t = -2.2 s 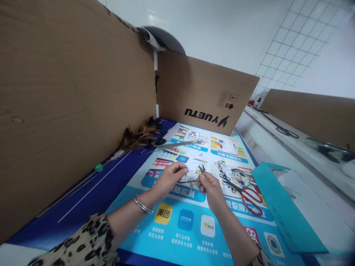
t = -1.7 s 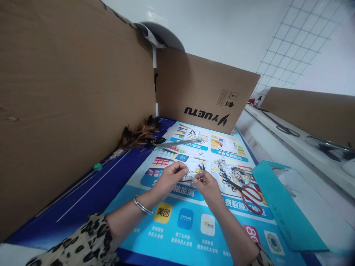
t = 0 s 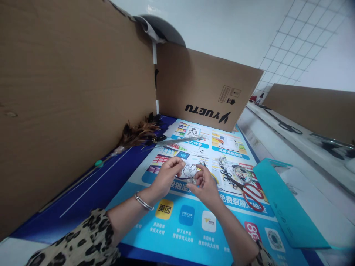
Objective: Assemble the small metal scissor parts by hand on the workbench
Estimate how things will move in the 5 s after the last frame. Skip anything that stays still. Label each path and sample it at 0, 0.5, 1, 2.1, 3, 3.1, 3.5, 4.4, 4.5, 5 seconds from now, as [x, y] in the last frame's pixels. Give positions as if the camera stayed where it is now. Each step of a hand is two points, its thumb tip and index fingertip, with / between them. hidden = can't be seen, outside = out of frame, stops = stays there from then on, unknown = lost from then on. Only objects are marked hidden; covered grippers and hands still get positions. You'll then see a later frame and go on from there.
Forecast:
tangled bunch of small metal wire springs: [191, 174] [192, 172] [190, 174] [189, 173] [192, 174] [193, 176] [196, 182] [196, 177] [195, 175] [196, 180]
left hand: [185, 163]/[184, 167] [182, 161]/[182, 165] [184, 163]/[184, 166] [183, 163]/[182, 168] [187, 167]/[185, 171] [189, 170]/[187, 174] [193, 176]/[191, 179] [189, 167]/[187, 171] [188, 167]/[186, 171] [192, 176]/[192, 177]
right hand: [189, 185]/[197, 166] [192, 181]/[200, 167] [196, 176]/[189, 184] [193, 181]/[192, 174] [194, 182]/[198, 168] [193, 182]/[197, 169] [196, 183]/[196, 171] [205, 172]/[203, 168] [204, 173]/[203, 168] [194, 182]/[197, 172]

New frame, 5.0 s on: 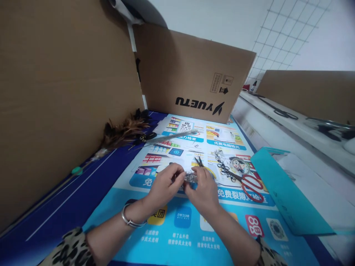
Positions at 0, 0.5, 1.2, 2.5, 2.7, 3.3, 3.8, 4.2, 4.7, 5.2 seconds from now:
tangled bunch of small metal wire springs: [190, 178] [191, 178] [190, 179] [187, 180] [186, 181] [185, 182] [185, 183] [186, 184] [190, 181] [184, 180]
left hand: [185, 174]/[185, 176] [184, 176]/[184, 178] [186, 177]/[185, 182] [182, 169]/[181, 172] [182, 168]/[182, 171] [183, 171]/[183, 173] [185, 173]/[185, 175] [186, 176]/[186, 178] [187, 176]/[186, 173] [180, 181]/[187, 176]
right hand: [188, 180]/[192, 169] [193, 181]/[192, 170] [189, 181]/[191, 171] [196, 174]/[193, 170] [195, 178]/[191, 171] [193, 176]/[190, 174] [190, 178]/[190, 171] [189, 180]/[188, 180] [195, 175]/[195, 176] [190, 178]/[190, 180]

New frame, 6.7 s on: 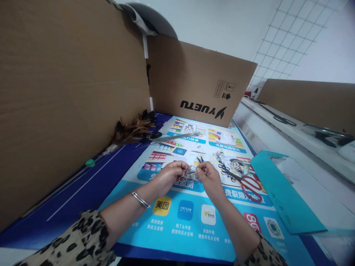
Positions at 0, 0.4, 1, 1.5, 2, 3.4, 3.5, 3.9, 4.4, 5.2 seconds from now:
tangled bunch of small metal wire springs: [189, 176] [189, 177] [189, 177] [188, 175] [187, 175] [188, 177] [188, 177] [189, 178] [197, 172] [199, 176]
left hand: [185, 174]/[189, 170] [185, 175]/[187, 175] [186, 174]/[187, 172] [184, 168]/[186, 167] [185, 168]/[187, 168] [188, 169]/[189, 171] [188, 169]/[189, 172] [189, 171]/[190, 173] [185, 164]/[185, 166] [176, 154]/[175, 157]
right hand: [199, 169]/[199, 170] [198, 170]/[197, 171] [198, 170]/[196, 172] [197, 171]/[196, 173] [195, 173]/[194, 174] [193, 174]/[192, 176] [193, 175]/[192, 176] [194, 175]/[193, 176] [211, 163]/[210, 164] [205, 172]/[203, 174]

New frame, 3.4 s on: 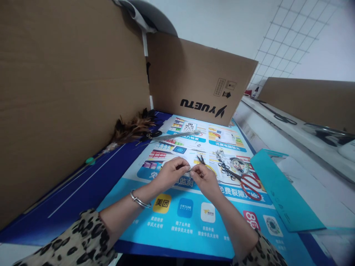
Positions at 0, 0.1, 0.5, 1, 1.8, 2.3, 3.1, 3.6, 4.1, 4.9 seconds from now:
tangled bunch of small metal wire springs: [188, 176] [188, 176] [189, 176] [197, 171] [199, 174] [199, 174] [196, 175] [194, 171] [193, 175] [193, 176]
left hand: [188, 168]/[189, 170] [188, 168]/[189, 170] [189, 170]/[190, 172] [185, 163]/[185, 165] [176, 152]/[175, 155] [176, 152]/[175, 155] [176, 152]/[175, 155] [176, 153]/[176, 155] [174, 152]/[175, 154] [173, 151]/[174, 152]
right hand: [193, 173]/[192, 174] [193, 173]/[192, 174] [194, 173]/[193, 175] [211, 161]/[210, 163] [205, 171]/[203, 173] [205, 170]/[202, 171] [201, 178]/[199, 173] [199, 170]/[195, 165] [198, 171]/[196, 172] [197, 175]/[195, 175]

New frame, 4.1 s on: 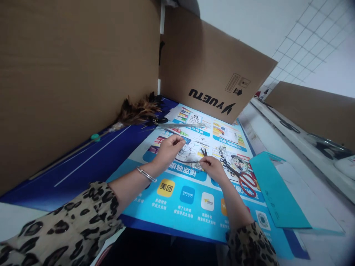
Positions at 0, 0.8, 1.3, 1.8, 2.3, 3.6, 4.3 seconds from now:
tangled bunch of small metal wire springs: [197, 166] [198, 167] [197, 166] [200, 163] [194, 162] [202, 159] [210, 154]
left hand: [185, 142]/[185, 143] [184, 140]/[184, 142] [182, 137]/[182, 139] [182, 135]/[181, 138] [182, 137]/[182, 139] [183, 137]/[183, 139] [187, 140]/[185, 143]
right hand: [203, 163]/[200, 164] [202, 167]/[200, 167] [198, 165]/[197, 163] [203, 162]/[203, 163] [198, 161]/[194, 156] [207, 157]/[206, 159] [217, 150]/[214, 152]

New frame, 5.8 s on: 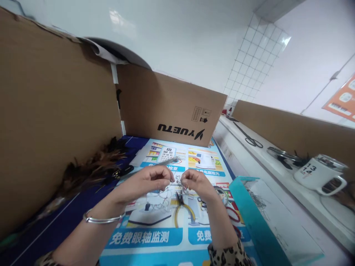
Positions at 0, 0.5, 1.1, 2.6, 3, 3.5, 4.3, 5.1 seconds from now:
tangled bunch of small metal wire springs: [180, 186] [179, 197] [177, 197] [188, 179] [193, 186] [193, 185] [193, 186] [197, 192]
left hand: [171, 181]/[170, 184] [157, 198]/[157, 200] [153, 203]/[153, 201] [181, 178]/[182, 176] [182, 186]/[189, 187] [180, 190]/[190, 193] [180, 190]/[187, 194] [177, 194]/[188, 202]
right hand: [184, 181]/[184, 181] [188, 187]/[186, 190] [185, 187]/[184, 191] [196, 184]/[194, 173] [205, 182]/[200, 185] [205, 185]/[200, 188] [204, 185]/[204, 186] [210, 188]/[211, 188]

